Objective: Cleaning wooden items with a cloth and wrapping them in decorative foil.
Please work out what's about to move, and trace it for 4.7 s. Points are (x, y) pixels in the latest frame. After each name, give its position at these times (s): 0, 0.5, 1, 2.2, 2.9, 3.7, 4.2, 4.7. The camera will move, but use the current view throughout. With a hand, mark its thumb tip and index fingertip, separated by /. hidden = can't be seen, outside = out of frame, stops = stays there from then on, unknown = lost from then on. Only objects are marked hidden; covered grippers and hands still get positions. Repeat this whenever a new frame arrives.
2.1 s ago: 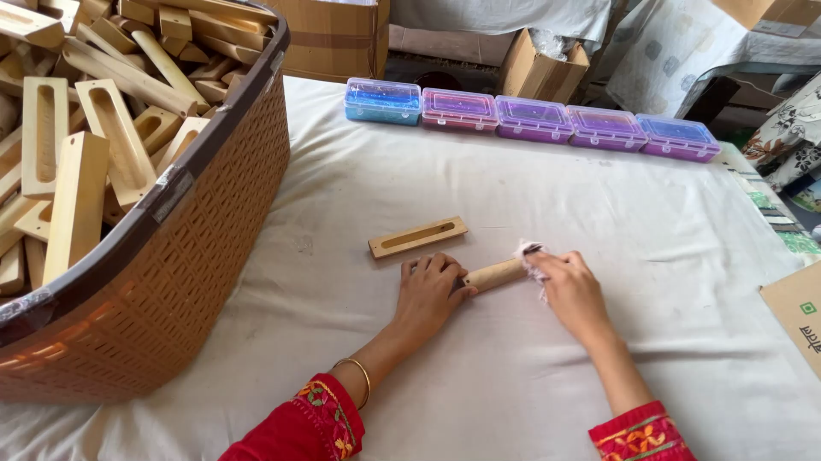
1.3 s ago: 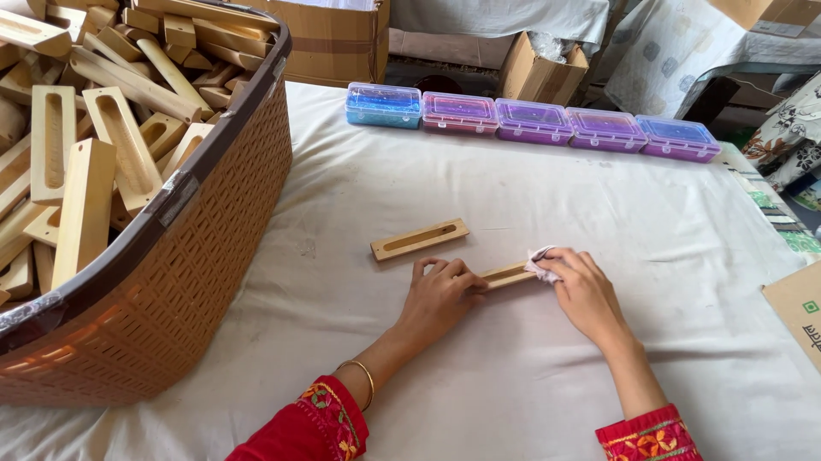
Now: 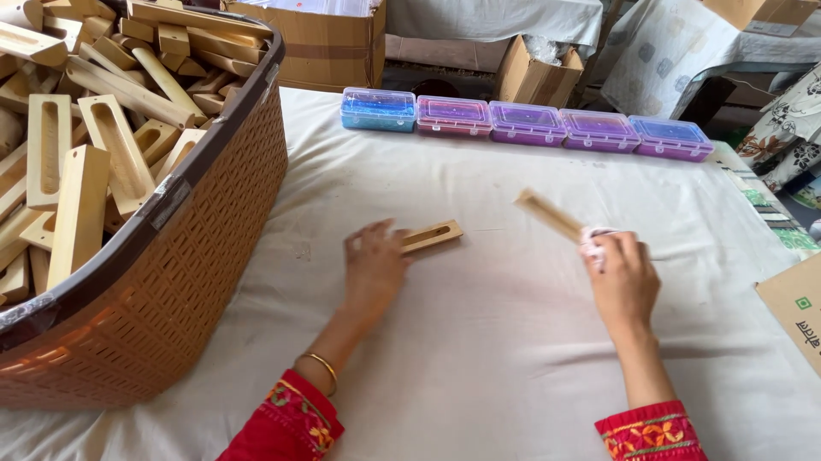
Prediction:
slotted wooden case half: (559, 220) (573, 243) stops
slotted wooden case half: (421, 238) (479, 264) (497, 273) (498, 279) (506, 281) (496, 283) (497, 279) (507, 277)
small pale pink cloth: (593, 243) (504, 261) (495, 265) (523, 270) (485, 288) (506, 280) (494, 274) (476, 291)
left hand: (409, 262)/(405, 232) (456, 288)/(451, 259) (469, 299)/(459, 256) (470, 304)/(459, 259) (470, 305)/(466, 260) (471, 306)/(463, 262) (472, 304)/(448, 240) (471, 304)/(454, 244)
right hand: (578, 261)/(589, 245) (508, 285)/(506, 261) (514, 295)/(495, 277) (533, 275)/(520, 263) (489, 297)/(483, 289) (512, 284)/(503, 279) (517, 287)/(483, 266) (495, 313)/(466, 288)

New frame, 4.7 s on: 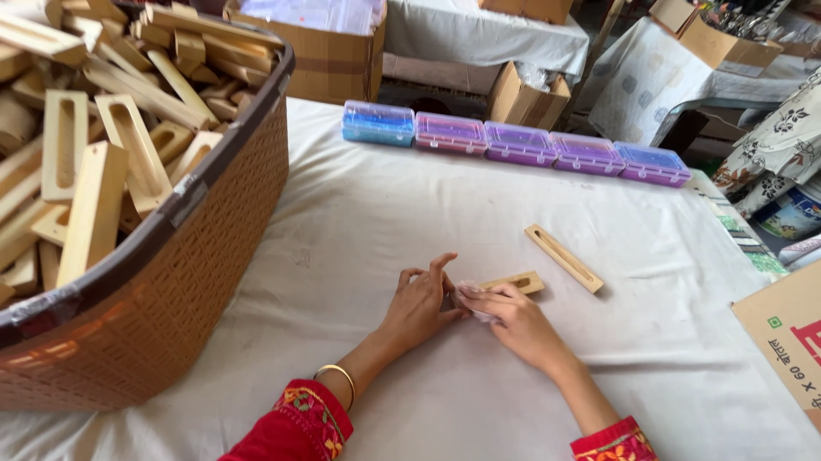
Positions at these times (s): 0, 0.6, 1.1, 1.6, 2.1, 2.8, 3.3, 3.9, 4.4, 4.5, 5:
small pale pink cloth: (472, 301) (485, 307) (520, 275) (517, 276) (518, 275) (496, 287) (507, 283) (511, 274) (483, 288) (482, 298) (470, 298)
left hand: (467, 314)/(452, 254) (466, 321)/(459, 261) (458, 295)/(457, 279) (463, 313)/(457, 292) (463, 313)/(454, 281) (463, 315)/(453, 284) (465, 315)/(453, 282) (467, 307)/(458, 285) (470, 302)/(463, 288) (478, 329)/(462, 293) (465, 315)/(460, 277)
right hand: (490, 323)/(462, 298) (491, 314)/(480, 298) (530, 282)/(518, 266) (526, 291)/(510, 263) (521, 287)/(515, 264) (506, 304)/(486, 286) (520, 297)/(496, 274) (521, 286)/(510, 266) (495, 300)/(482, 285) (485, 311)/(476, 299) (475, 314)/(466, 302)

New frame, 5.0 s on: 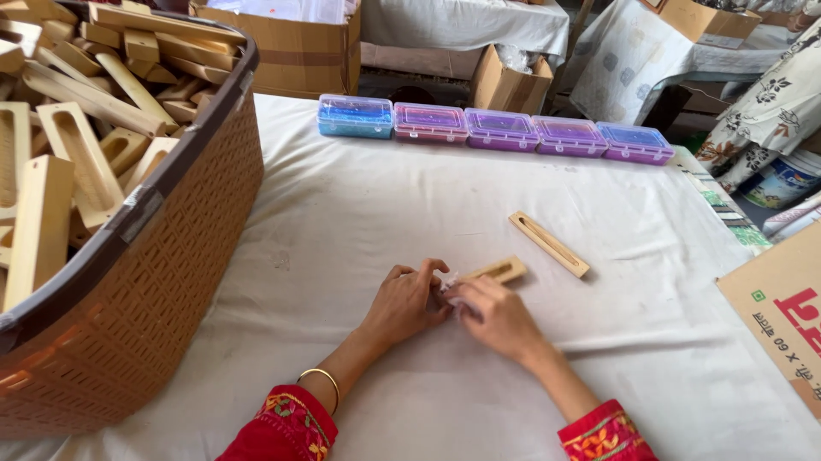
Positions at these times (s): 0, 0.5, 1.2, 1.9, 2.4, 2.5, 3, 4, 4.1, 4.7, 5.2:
slotted wooden case half: (549, 243) (549, 243) (549, 243) (549, 243) (554, 245) (556, 241) (548, 247) (483, 280) stops
slotted wooden case half: (485, 278) (477, 288) (471, 284) (485, 290) (482, 287) (483, 287) (484, 283) (482, 292) stops
small pale pink cloth: (453, 291) (485, 290) (496, 287) (561, 293) (651, 282) stops
left hand: (449, 309)/(442, 270) (442, 306)/(438, 271) (433, 297)/(431, 264) (439, 304)/(434, 272) (439, 300)/(438, 271) (438, 297)/(440, 271) (451, 302)/(440, 269) (442, 296)/(437, 269) (440, 296)/(436, 261) (439, 294)/(423, 254) (440, 298)/(431, 257)
right hand: (459, 307)/(449, 295) (488, 293)/(479, 284) (497, 287)/(488, 277) (572, 277)/(565, 264) (563, 268)/(578, 245) (576, 258)/(582, 243) (553, 265)/(567, 252) (510, 298)/(506, 266) stops

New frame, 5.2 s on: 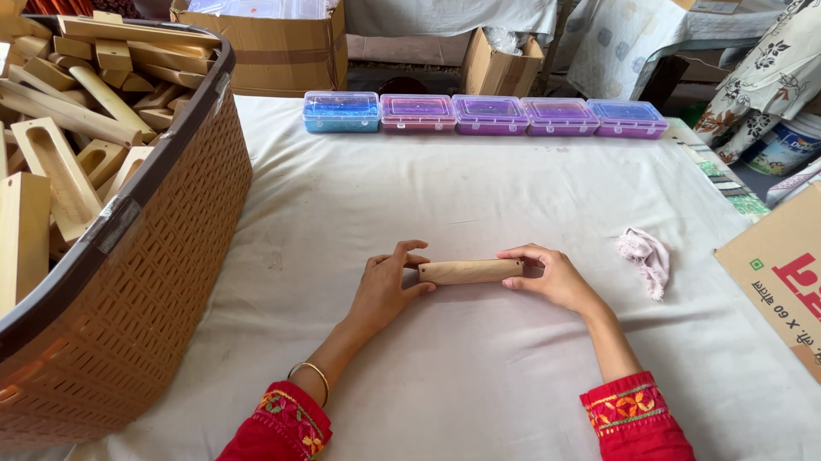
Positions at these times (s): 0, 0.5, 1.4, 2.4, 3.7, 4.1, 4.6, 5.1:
slotted wooden case half: (471, 270) (477, 279) (458, 287) (466, 284) (419, 209) (486, 270) (473, 283) (461, 282)
slotted wooden case half: (471, 280) (476, 289) (457, 296) (465, 294) (425, 217) (494, 280) (476, 294) (463, 292)
orange and silver foil sheet: hidden hidden hidden outside (477, 312) (475, 291) (464, 300) (464, 300)
left hand: (433, 287)/(423, 248) (437, 294)/(432, 270) (421, 300)/(412, 271) (428, 304)/(421, 280) (398, 236)/(364, 222) (451, 288)/(425, 262) (443, 291)/(423, 267) (432, 306)/(428, 261)
right hand: (505, 286)/(499, 258) (509, 271)/(514, 244) outside outside (470, 272)/(471, 259) (471, 248)/(490, 235) (497, 258)/(501, 251) (478, 303)/(470, 273)

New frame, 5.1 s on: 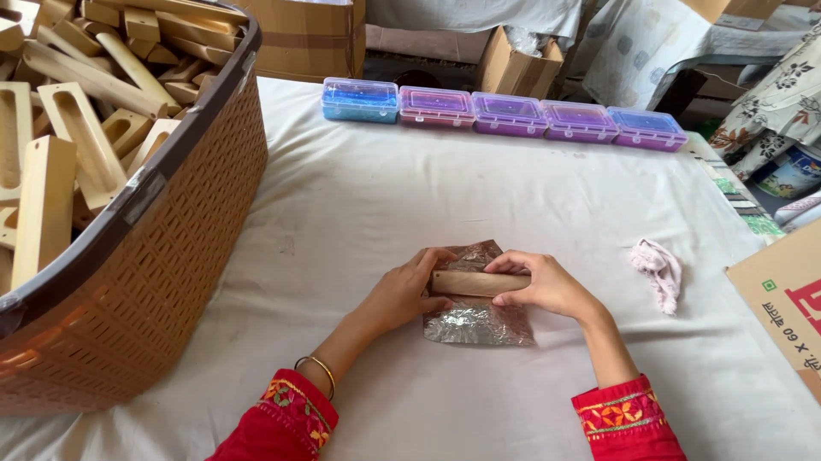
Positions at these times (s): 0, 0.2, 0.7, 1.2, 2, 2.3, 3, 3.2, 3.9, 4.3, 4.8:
slotted wooden case half: (481, 283) (481, 278) (474, 290) (477, 289) (490, 287) (493, 286) (489, 284) (488, 284) (481, 277) (509, 277) hidden
orange and silver foil sheet: (477, 301) (475, 300) (480, 278) (484, 286) (496, 281) (490, 277) (489, 272) (488, 275) (470, 279) (485, 276) (487, 276)
left hand: (450, 306)/(448, 260) (438, 327)/(441, 254) (442, 319)/(436, 238) (449, 311)/(439, 256) (472, 324)/(454, 298) (469, 328)/(466, 300) (457, 296)/(451, 286) (459, 295)/(456, 274) (424, 300)/(431, 279) (457, 300)/(459, 295) (460, 304)/(470, 293)
right hand: (496, 306)/(489, 275) (493, 301)/(489, 271) (490, 310)/(483, 281) (499, 308)/(490, 280) (497, 303)/(489, 277) (499, 297)/(491, 273) (495, 306)/(488, 278) (495, 313)/(486, 278) (493, 295)/(487, 272) (494, 290)/(488, 273) (494, 280)/(487, 274)

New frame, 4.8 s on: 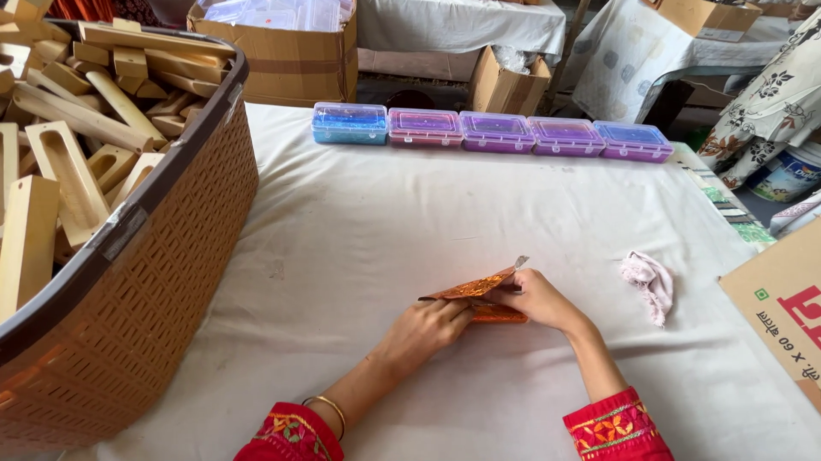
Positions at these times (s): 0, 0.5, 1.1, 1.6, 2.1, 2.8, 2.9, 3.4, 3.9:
orange and silver foil sheet: (482, 293) (473, 288) (464, 284) (469, 291) (469, 288) (468, 293) (468, 292) (467, 294) (471, 300)
left hand: (455, 323)/(465, 312) (454, 320)/(455, 290) (435, 282)/(430, 259) (446, 312)/(445, 285) (446, 312)/(438, 279) (451, 308)/(439, 293) (449, 303)/(438, 291) (451, 300)/(426, 258) (450, 303)/(445, 264)
right hand: (489, 297)/(482, 291) (480, 314)/(479, 287) (484, 316)/(477, 284) (487, 318)/(480, 285) (491, 316)/(482, 283) (491, 316)/(490, 290) (490, 314)/(491, 286) (491, 310)/(495, 290) (493, 304)/(512, 238)

